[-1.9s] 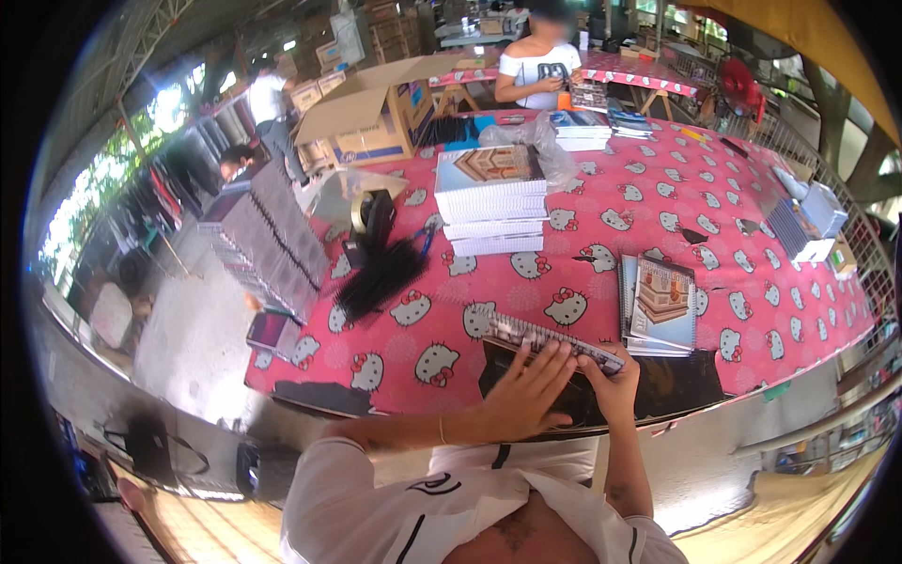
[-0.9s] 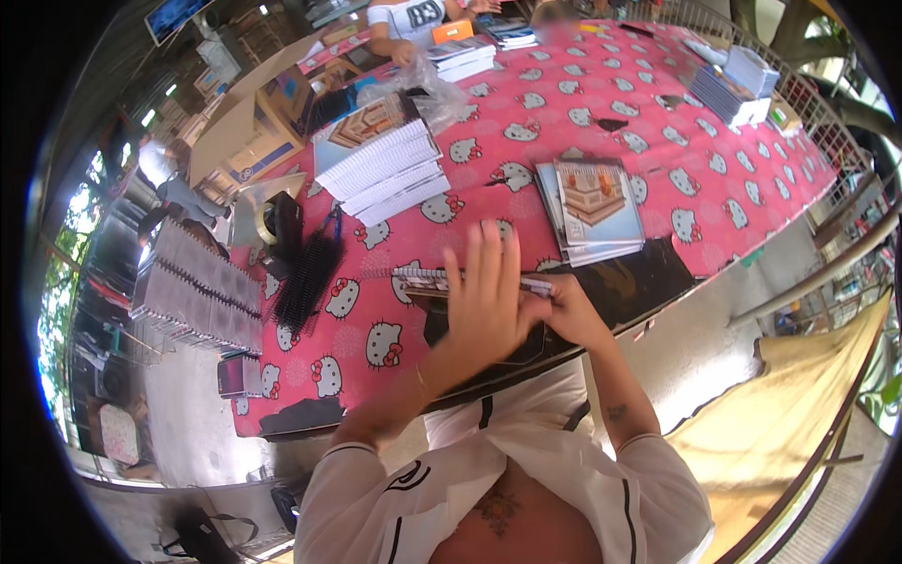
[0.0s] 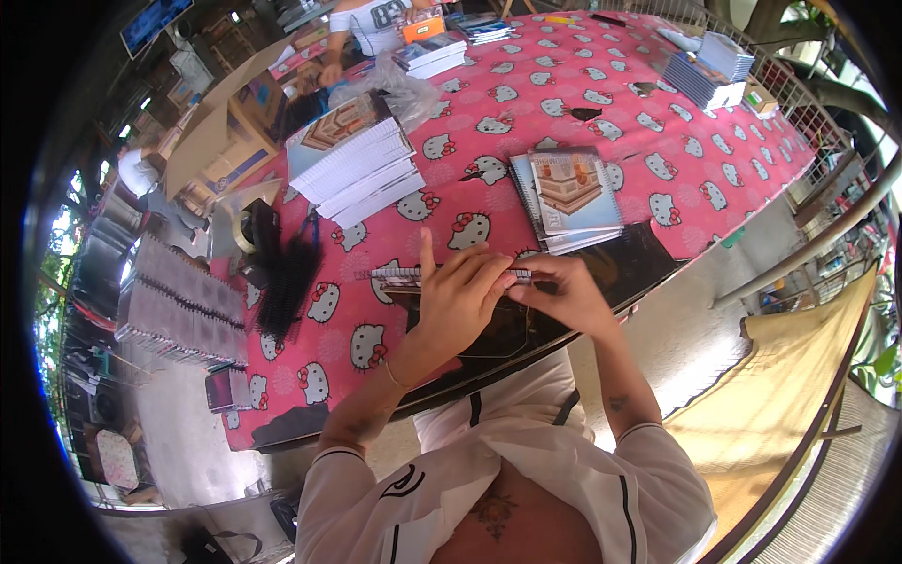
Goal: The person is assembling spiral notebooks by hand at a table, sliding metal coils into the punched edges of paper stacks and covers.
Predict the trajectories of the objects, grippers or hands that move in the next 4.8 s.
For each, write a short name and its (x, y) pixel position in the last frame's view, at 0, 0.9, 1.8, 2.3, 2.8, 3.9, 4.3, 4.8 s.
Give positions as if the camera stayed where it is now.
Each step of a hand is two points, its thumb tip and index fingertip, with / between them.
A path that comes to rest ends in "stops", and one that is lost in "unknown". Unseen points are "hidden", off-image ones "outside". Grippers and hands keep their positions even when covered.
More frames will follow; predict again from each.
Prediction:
notebook with arch picture cover: (454, 279) (444, 283) (562, 190) stops
notebook with arch picture cover: (340, 131) (340, 131) (506, 240) (468, 287) (490, 275) (506, 270) stops
black spiral coil: hidden hidden hidden hidden (295, 272) (392, 283) stops
left hand: (512, 279)/(505, 258) (499, 293)/(503, 270) (466, 219)/(484, 188) (444, 293)/(437, 260) (317, 276)/(313, 268) (408, 287)/(406, 280) (413, 287)/(407, 277) (410, 281)/(405, 272)
right hand: (515, 284)/(509, 271) (520, 282)/(526, 275) (531, 287)/(540, 252) (493, 309)/(514, 258) (525, 286)/(537, 251) (433, 280)/(435, 273) stops

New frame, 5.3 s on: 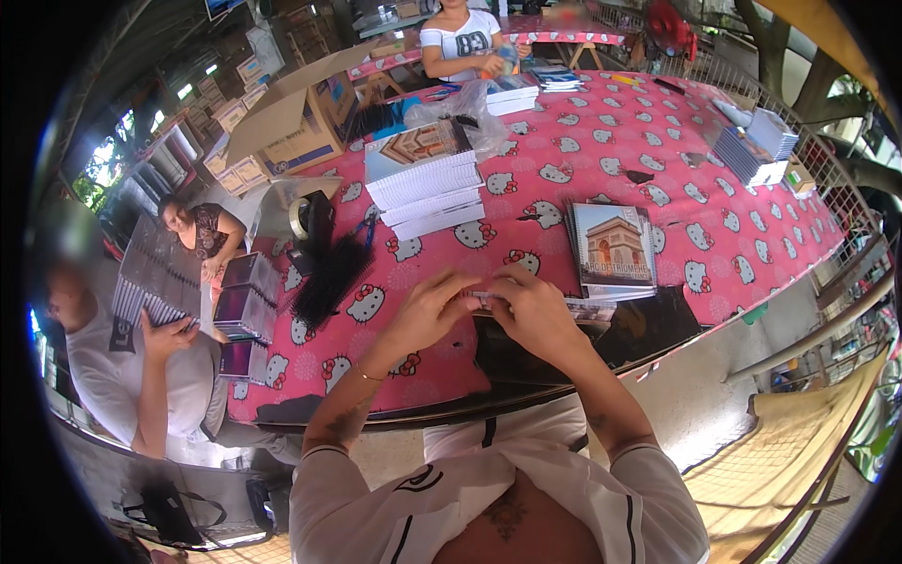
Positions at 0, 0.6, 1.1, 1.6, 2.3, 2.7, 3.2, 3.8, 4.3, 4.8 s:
notebook with arch picture cover: (543, 303) (536, 303) (520, 308) (526, 303) (545, 302) (550, 312) (530, 312) (520, 310) (513, 309) (514, 307)
black spiral coil: (444, 286) (448, 289) (433, 290) (460, 293) (492, 285) (500, 301) (484, 296) (482, 298) (493, 296) (499, 301)
left hand: (478, 304)/(477, 287) (507, 306)/(488, 266) (520, 340)/(495, 284) (535, 336)/(505, 275) (544, 328)/(523, 264) (546, 330)/(535, 278) (544, 364)/(534, 305) (555, 344)/(541, 281) (571, 369)/(558, 300) (559, 318)/(558, 303)
right hand: (493, 302)/(494, 291) (519, 297)/(513, 289) (544, 310)/(531, 288) (545, 305)/(530, 286) (540, 316)/(538, 274) (567, 322)/(570, 310) (552, 319)/(555, 310) (548, 324)/(541, 308) (549, 327)/(545, 313) (569, 327)/(569, 311)

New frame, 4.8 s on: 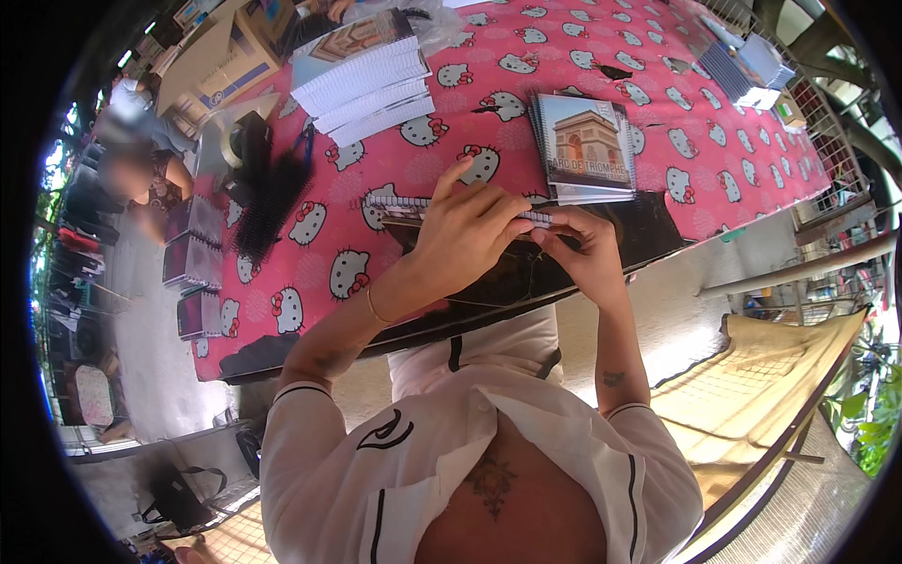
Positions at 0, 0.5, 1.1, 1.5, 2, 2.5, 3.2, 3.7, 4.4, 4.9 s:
notebook with arch picture cover: (465, 214) (465, 209) (653, 158) (590, 149) (598, 147) stops
notebook with arch picture cover: (352, 45) (352, 45) (352, 45) (346, 48) (518, 145) (524, 185) (483, 218) (492, 217) stops
loose cover sheet with white back: hidden hidden hidden hidden (380, 70) (406, 154) stops
black spiral coil: hidden hidden hidden hidden hidden hidden hidden (274, 202) (371, 223) (377, 217)
left hand: (524, 225)/(522, 206) (537, 226)/(527, 208) (531, 214)/(550, 166) (367, 65)/(367, 54) (474, 131)/(483, 113) (539, 193)/(553, 175) (481, 229)/(483, 184) (299, 198)/(291, 192) (400, 227)/(398, 208) (409, 224)/(400, 217)
right hand: (537, 235)/(536, 215) (563, 212)/(560, 209) (624, 233)/(664, 187) (624, 160)/(651, 135) (535, 189)/(561, 146) (546, 225)/(555, 205) (518, 237)/(540, 191) (527, 233)/(545, 200) (439, 218)/(430, 199) (437, 215)/(427, 201)

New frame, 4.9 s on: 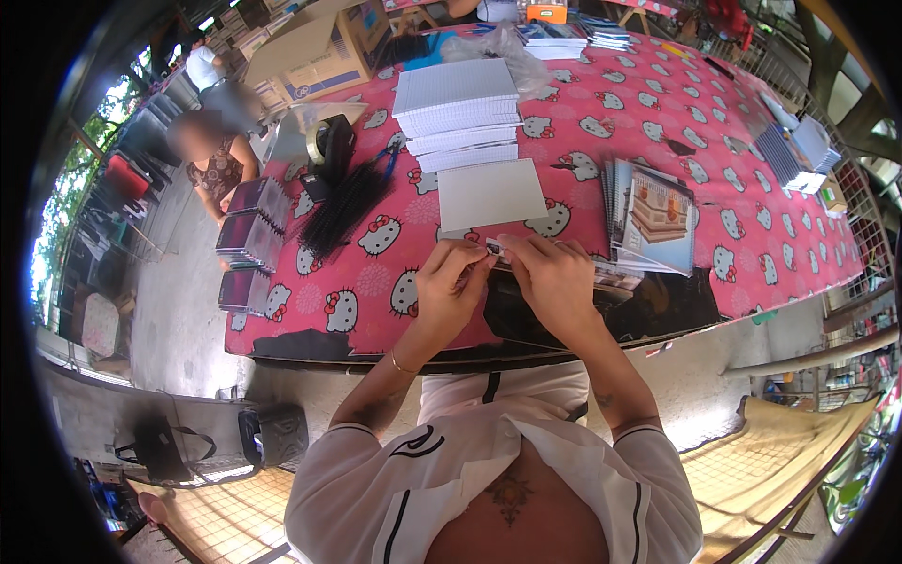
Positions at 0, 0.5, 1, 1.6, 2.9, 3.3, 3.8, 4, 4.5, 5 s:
notebook with arch picture cover: (567, 265) (566, 267) (571, 269) (573, 263) (554, 260) (578, 264) (574, 267) (566, 264) (554, 261) (546, 258)
black spiral coil: (458, 245) (457, 248) (449, 244) (463, 235) (476, 231) (500, 234) (505, 239) (498, 239) (521, 248) (522, 246)
left hand: (486, 259)/(480, 250) (483, 255)/(480, 239) (490, 255)/(493, 234) (522, 288)/(492, 228) (557, 313)/(535, 242) (562, 295)/(542, 228) (562, 314)/(559, 256) (560, 289)/(547, 218) (561, 295)/(550, 224) (574, 323)/(567, 249)
right hand: (513, 255)/(507, 241) (510, 259)/(507, 247) (515, 260)/(513, 244) (532, 257)/(526, 242) (563, 269)/(559, 242) (569, 279)/(575, 231) (585, 279)/(589, 264) (575, 278)/(579, 265) (576, 281)/(572, 265) (569, 281)/(569, 264)

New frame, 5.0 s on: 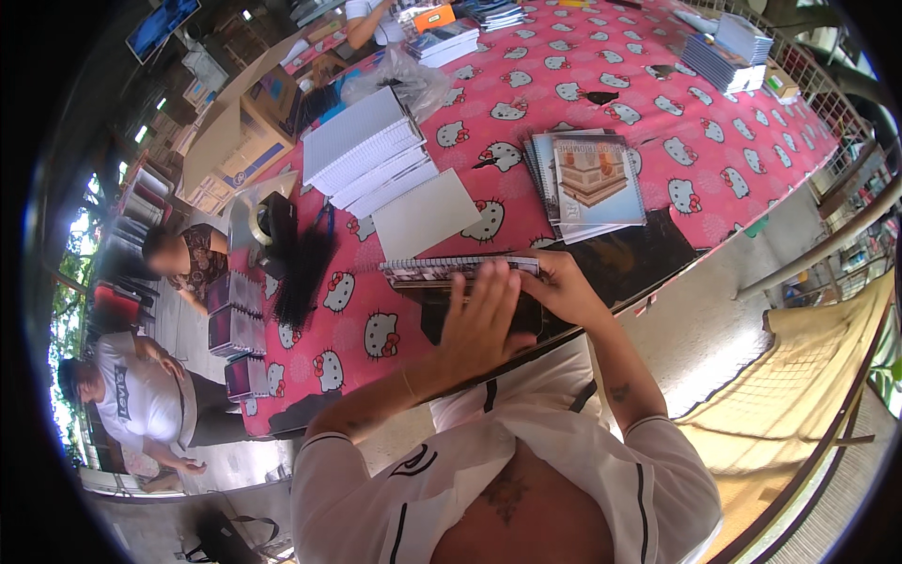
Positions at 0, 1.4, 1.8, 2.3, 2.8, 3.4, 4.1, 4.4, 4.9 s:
notebook with arch picture cover: (462, 269) (477, 264) (596, 145) (586, 175) stops
notebook of punched lined pages: (354, 131) (354, 131) (354, 131) (354, 131) (354, 131) (381, 125) (516, 234) (525, 235) (475, 261)
loose cover sheet with white back: (424, 216) (424, 216) (427, 216) (380, 281) (374, 336) (380, 117) hidden hidden hidden
left hand: (532, 316)/(498, 248) (487, 251)/(494, 220) (434, 249)/(432, 225) (399, 328)/(390, 296) (366, 374)/(364, 339) (356, 134)/(349, 117) (471, 231)/(507, 187) (510, 254)/(543, 214) (414, 282)/(396, 256)
right hand: (513, 277)/(509, 260) (522, 275)/(520, 261) (598, 220)/(601, 189) (570, 273)/(571, 242) (544, 267)/(538, 245) (630, 271)/(627, 256) (550, 270)/(556, 242) (548, 282)/(551, 258) (516, 282)/(533, 240)

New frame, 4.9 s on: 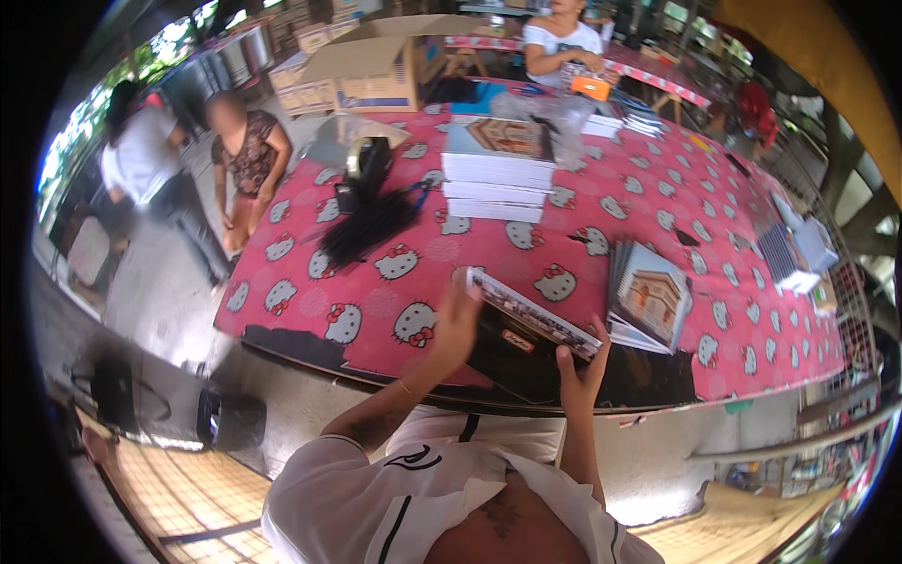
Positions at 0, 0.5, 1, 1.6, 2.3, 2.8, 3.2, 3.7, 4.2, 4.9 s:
notebook of punched lined pages: (533, 312) (556, 314) (554, 317) (557, 318) (558, 320) (560, 316) (561, 318) (554, 315) (558, 315) (541, 313)
black spiral coil: hidden (375, 225) (452, 266) (466, 279) (464, 281) (469, 276) (473, 279) (472, 277) (483, 277) (481, 279)
left hand: (481, 299)/(474, 268) (389, 237)/(390, 221) (463, 272)/(461, 254) (483, 293)/(487, 278) (490, 299)/(498, 276) (498, 299)/(502, 278) (500, 299)/(499, 281) (501, 316)/(501, 278) (519, 336)/(509, 273) (535, 373)/(538, 312)
right hand: (562, 346)/(590, 321) (597, 335)/(608, 322) (509, 295)/(510, 285) (515, 298)/(511, 283) (514, 299)/(511, 289) (515, 302)/(515, 293) (527, 306)/(527, 294) (533, 304)/(532, 294) (533, 309)/(530, 290) (562, 324)/(558, 300)

